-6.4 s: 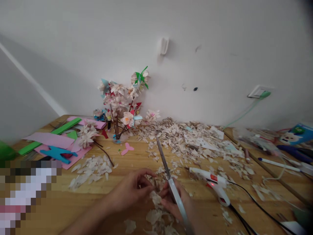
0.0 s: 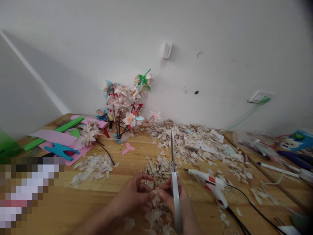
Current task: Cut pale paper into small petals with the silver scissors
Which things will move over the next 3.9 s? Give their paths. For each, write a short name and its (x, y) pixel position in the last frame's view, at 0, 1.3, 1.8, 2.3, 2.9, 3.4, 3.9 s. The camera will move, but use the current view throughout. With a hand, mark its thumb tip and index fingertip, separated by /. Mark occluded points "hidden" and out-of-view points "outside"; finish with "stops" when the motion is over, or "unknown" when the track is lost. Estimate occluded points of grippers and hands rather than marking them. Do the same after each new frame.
pale paper piece: hidden hidden (147, 145) (148, 153) (159, 186) (158, 189) (161, 196)
left hand: (158, 195)/(152, 182) (150, 146)/(147, 138) (145, 149)/(148, 139) (150, 152)/(144, 147) (159, 187)/(152, 175) (157, 187)/(147, 173) (151, 185)/(142, 174)

